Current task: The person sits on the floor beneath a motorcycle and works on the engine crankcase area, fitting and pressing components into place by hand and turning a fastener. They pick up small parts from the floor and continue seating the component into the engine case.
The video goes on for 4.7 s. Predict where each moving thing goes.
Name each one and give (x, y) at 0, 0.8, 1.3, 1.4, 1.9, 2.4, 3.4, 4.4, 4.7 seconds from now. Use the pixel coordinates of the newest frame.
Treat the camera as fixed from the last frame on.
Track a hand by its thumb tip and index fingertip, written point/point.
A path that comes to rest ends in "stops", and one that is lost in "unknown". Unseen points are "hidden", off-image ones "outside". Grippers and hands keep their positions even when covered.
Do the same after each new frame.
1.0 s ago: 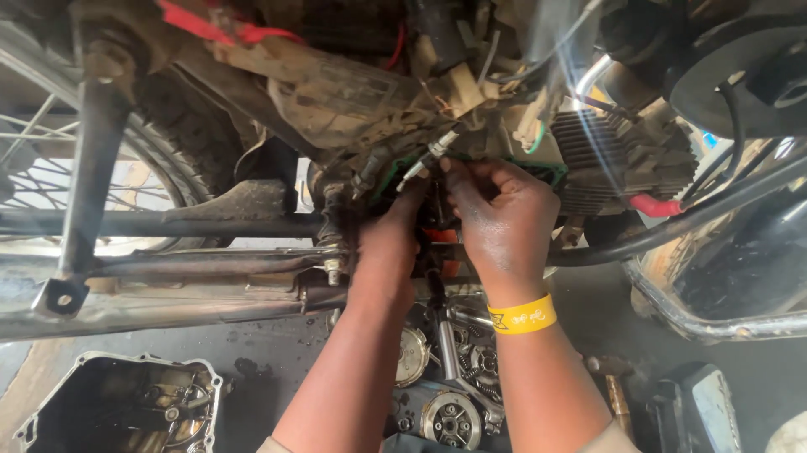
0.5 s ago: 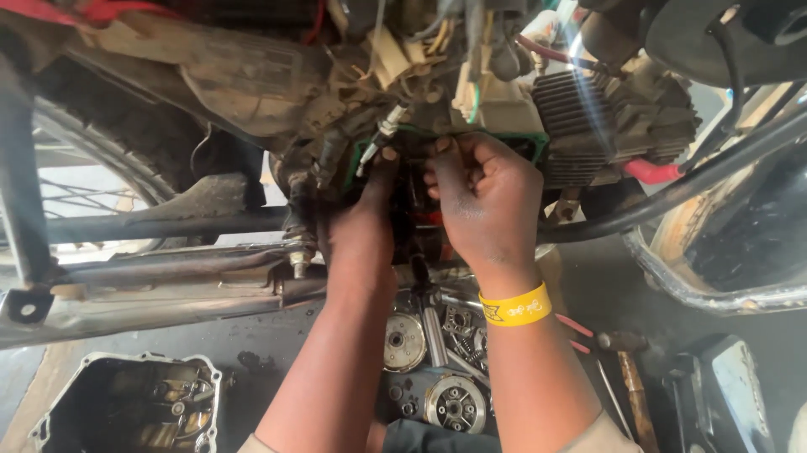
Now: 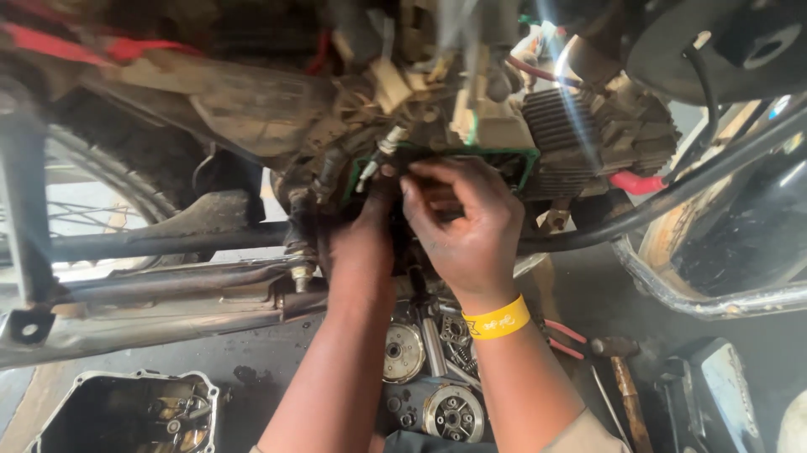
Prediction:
left hand: (386, 176)/(365, 159) (378, 190)/(357, 182) (381, 189)/(364, 180) (379, 187)/(362, 176) (381, 190)/(371, 177) (381, 193)/(361, 188) (380, 187)/(367, 178) (377, 185)/(362, 183) (380, 191)/(366, 176)
right hand: (412, 178)/(423, 163) (378, 176)/(397, 178) (375, 176)/(394, 173) (385, 173)/(399, 174) (387, 173)/(399, 178) (382, 176)/(395, 173) (385, 169)/(397, 171) (377, 174)/(390, 170) (372, 173)/(390, 175)

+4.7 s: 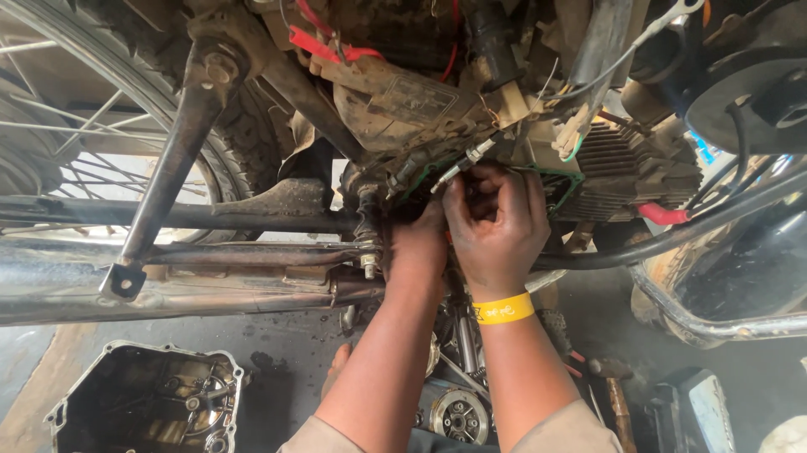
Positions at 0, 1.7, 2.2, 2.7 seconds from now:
left hand: (443, 192)/(426, 178) (465, 182)/(434, 174) (480, 184)/(459, 224) (492, 188)/(424, 176)

